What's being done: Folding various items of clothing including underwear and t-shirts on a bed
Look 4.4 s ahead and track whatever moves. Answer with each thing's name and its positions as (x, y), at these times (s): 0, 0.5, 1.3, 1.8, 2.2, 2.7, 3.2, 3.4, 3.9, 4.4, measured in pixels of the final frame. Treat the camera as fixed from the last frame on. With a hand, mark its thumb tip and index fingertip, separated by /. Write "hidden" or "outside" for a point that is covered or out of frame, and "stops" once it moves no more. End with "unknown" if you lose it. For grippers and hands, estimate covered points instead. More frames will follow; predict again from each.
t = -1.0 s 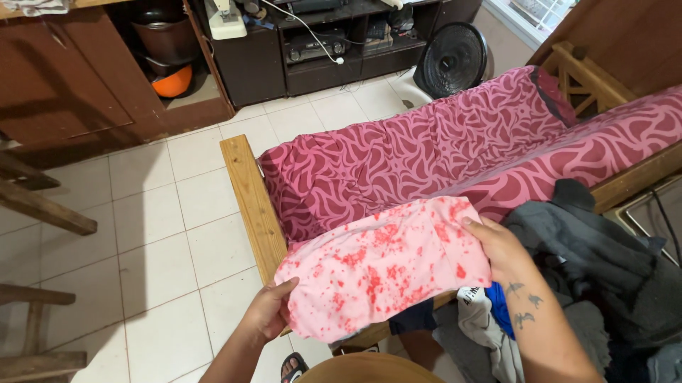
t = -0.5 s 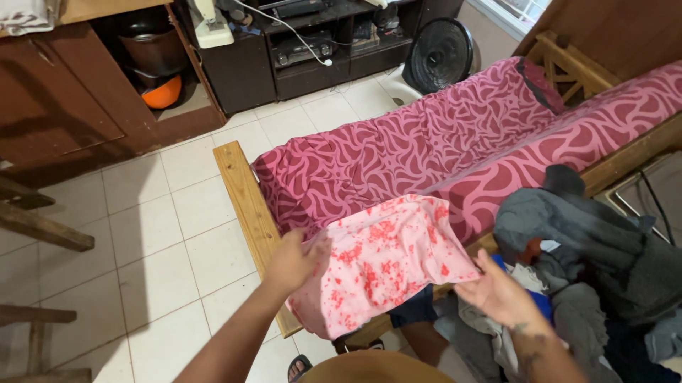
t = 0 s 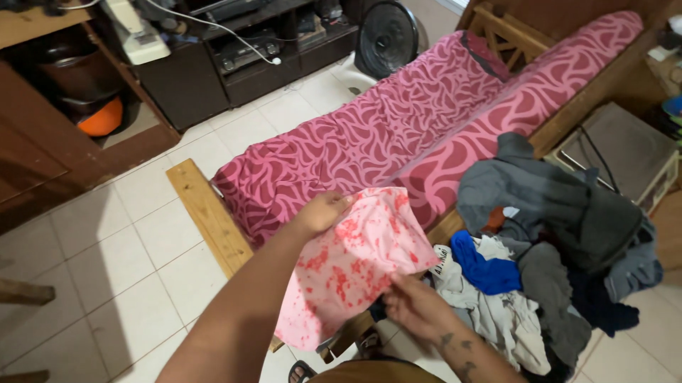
pink garment with red tie-dye spots: (352, 264) (343, 260) (372, 170) (384, 196) (369, 166) (347, 263) (346, 267) (350, 270) (358, 263) (355, 272)
left hand: (353, 195)/(346, 204) (342, 198)/(334, 201) (310, 115)/(326, 94) (329, 120)/(321, 118) (304, 142)/(294, 141) (308, 307)/(305, 293) (290, 248)/(286, 251) (304, 263)/(282, 260) (307, 249)/(295, 266) (309, 270)/(296, 272)
right hand: (392, 274)/(393, 279) (380, 257)/(371, 248) (440, 165)/(456, 127) (462, 165)/(458, 154) (446, 155)/(437, 147) (417, 279)/(406, 271) (388, 238)/(394, 225) (397, 254)/(401, 256) (404, 245)/(399, 271) (388, 262)/(383, 257)

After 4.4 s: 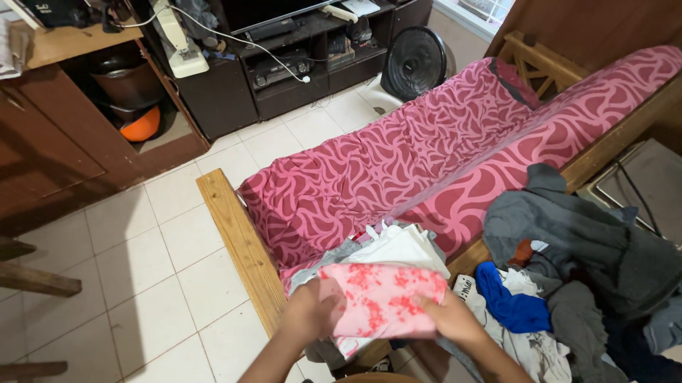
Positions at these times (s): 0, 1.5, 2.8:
pink garment with red tie-dye spots: (382, 301) (388, 256) (365, 241)
left hand: (337, 295)/(322, 295) (397, 265)/(362, 238) (371, 260)/(347, 238)
right hand: (416, 294)/(410, 288) (410, 222)/(403, 205) (360, 237)/(354, 221)

